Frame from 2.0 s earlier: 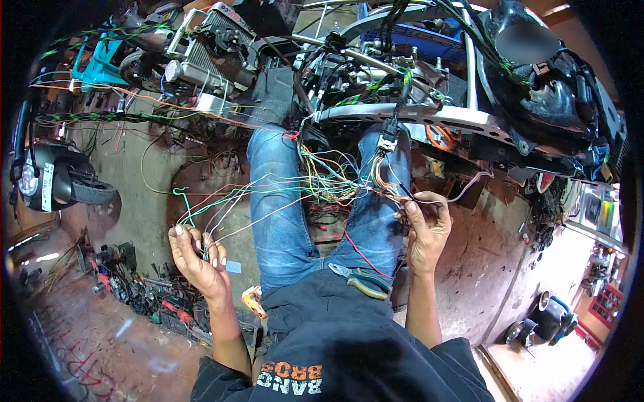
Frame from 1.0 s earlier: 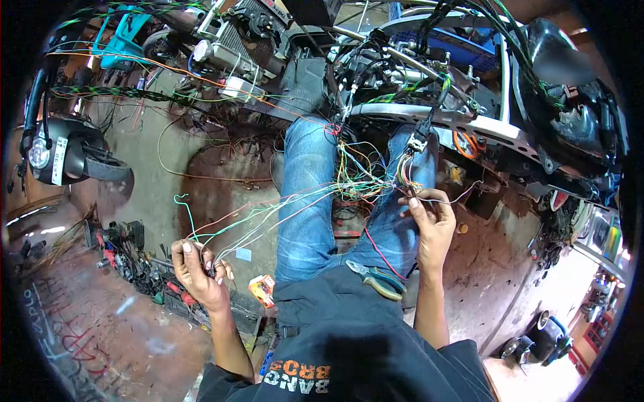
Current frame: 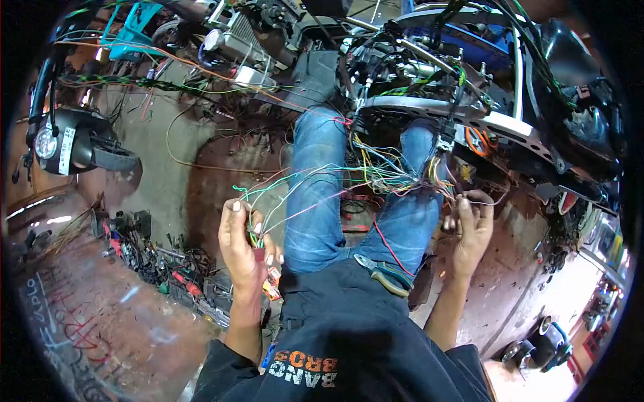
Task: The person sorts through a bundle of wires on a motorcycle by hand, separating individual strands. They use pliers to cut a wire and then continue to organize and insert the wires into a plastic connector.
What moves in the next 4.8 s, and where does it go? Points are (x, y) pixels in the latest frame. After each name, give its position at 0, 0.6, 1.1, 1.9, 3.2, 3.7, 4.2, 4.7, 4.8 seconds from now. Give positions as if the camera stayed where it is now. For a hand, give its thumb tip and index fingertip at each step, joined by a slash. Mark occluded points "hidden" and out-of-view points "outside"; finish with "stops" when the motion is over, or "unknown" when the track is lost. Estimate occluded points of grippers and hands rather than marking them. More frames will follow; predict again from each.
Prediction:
multicolored wire bundle with connectors: (387, 179) (388, 180) (386, 181) (386, 178) (399, 173) (406, 182) (408, 177) (406, 173) (405, 173)
left hand: (232, 204)/(250, 209) (230, 231)/(247, 238) (244, 222)/(236, 216) (317, 194)/(313, 197) (338, 178)/(337, 173) (356, 178)/(361, 174) (366, 173)/(370, 165) (370, 172)/(376, 170) (366, 172)/(372, 171)
right hand: (463, 201)/(469, 195) (316, 224)/(315, 222) (314, 209)/(313, 218) (318, 220)/(317, 220) (441, 206)/(448, 192) (452, 225)/(457, 207) (459, 210)/(461, 193) (448, 200)/(449, 188) (449, 199)/(449, 190)

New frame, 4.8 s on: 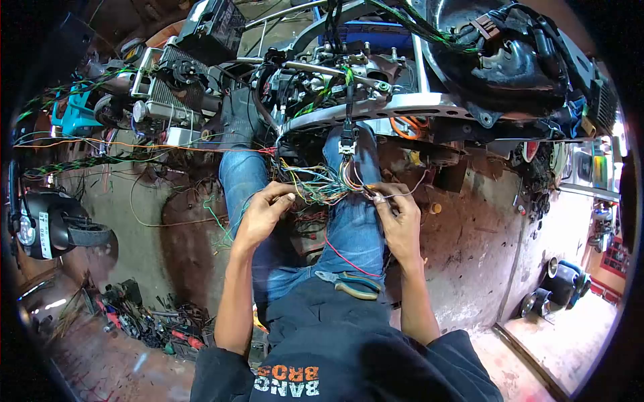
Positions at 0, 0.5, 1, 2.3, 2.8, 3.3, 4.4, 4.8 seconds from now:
left hand: (292, 196)/(299, 193) (299, 198)/(304, 195) (297, 198)/(301, 199) (291, 200)/(295, 204) stops

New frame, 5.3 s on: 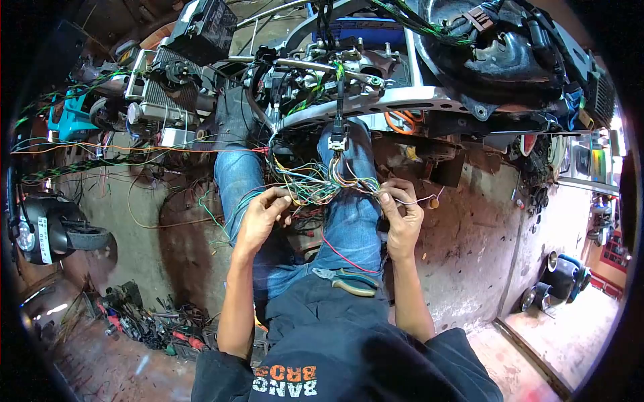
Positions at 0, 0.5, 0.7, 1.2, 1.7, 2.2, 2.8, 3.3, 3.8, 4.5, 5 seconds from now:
multicolored wire bundle with connectors: (322, 187) (323, 186) (322, 186) (327, 189) (321, 187) (321, 186) (321, 181) (321, 185) (307, 196) (301, 195) (301, 196)
left hand: (288, 198)/(292, 200) (288, 197)/(292, 201) (288, 198)/(292, 200) (288, 198)/(293, 199) (289, 198)/(295, 198) (287, 194)/(292, 198) (289, 189)/(291, 194) (287, 195)/(289, 199) (276, 217)/(278, 224) (275, 221)/(276, 229) (278, 216)/(279, 223)
right hand: (382, 196)/(379, 192) (399, 192)/(390, 187) (400, 192)/(392, 187) (405, 188)/(398, 183) (402, 178)/(393, 172) (401, 178)/(392, 171) (401, 174)/(392, 172) (404, 181)/(397, 176) (397, 183)/(389, 177) (355, 201)/(359, 190) (352, 208)/(353, 193)

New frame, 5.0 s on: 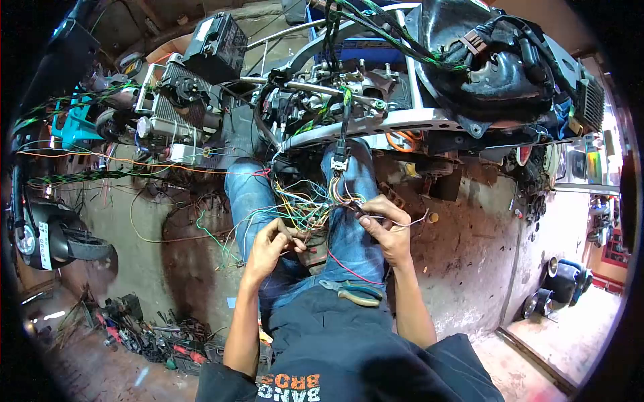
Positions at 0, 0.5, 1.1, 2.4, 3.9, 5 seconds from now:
multicolored wire bundle with connectors: (310, 212) (310, 212) (312, 206) (324, 196) (307, 205) (310, 198)
left hand: (288, 231)/(288, 239) (290, 230)/(291, 238) (291, 230)/(294, 233) (296, 229)/(298, 229) (265, 235)/(266, 232) (282, 214)/(277, 211)
right hand: (359, 223)/(359, 209) (344, 235)/(345, 216) (330, 241)/(328, 215) (292, 230)/(308, 210) (418, 201)/(392, 190) (342, 222)/(341, 205)

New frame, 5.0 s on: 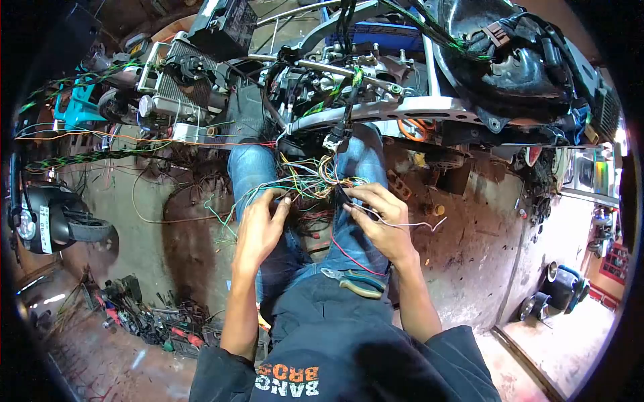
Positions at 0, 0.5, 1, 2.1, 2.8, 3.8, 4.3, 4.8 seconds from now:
multicolored wire bundle with connectors: (317, 183) (332, 190) (335, 188) (333, 188) (336, 189) (333, 186) (326, 183) (326, 183)
left hand: (286, 198)/(282, 195) (295, 199)/(295, 196) (301, 198)/(299, 194) (294, 206)/(294, 205) (296, 202)/(298, 202) (292, 205)/(292, 206) (331, 222)/(333, 209) (380, 224)/(374, 202)
right hand: (350, 210)/(350, 192) (402, 185)/(389, 182) (411, 184)/(396, 182) (403, 187)/(390, 182) (426, 182)/(414, 173) (402, 196)/(403, 175) (389, 232)/(396, 218) (355, 293)/(350, 272)

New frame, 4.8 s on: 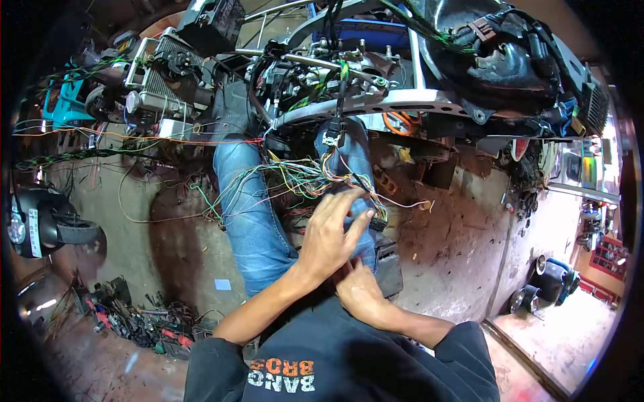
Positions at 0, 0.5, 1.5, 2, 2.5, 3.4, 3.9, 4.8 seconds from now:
multicolored wire bundle with connectors: (310, 177) (305, 178) (301, 179) (301, 178) (301, 176) (303, 174) (308, 175) (296, 171)
pliers with green and yellow handles: (340, 273) (342, 279) (377, 212) (371, 209) (368, 209) (363, 211) (414, 184) (339, 278)
left hand: (367, 216)/(360, 193) (362, 208)/(358, 199) (350, 208)/(346, 179) (351, 205)/(348, 170) (356, 207)/(352, 173) (354, 210)/(354, 176) (339, 206)/(339, 194) (277, 187)/(278, 178)
right hand: (343, 287)/(338, 266) (349, 297)/(348, 273) (383, 234)/(375, 201) (375, 233)/(366, 209) (369, 232)/(358, 205) (349, 226)/(351, 219) (399, 193)/(394, 195) (349, 291)/(343, 267)

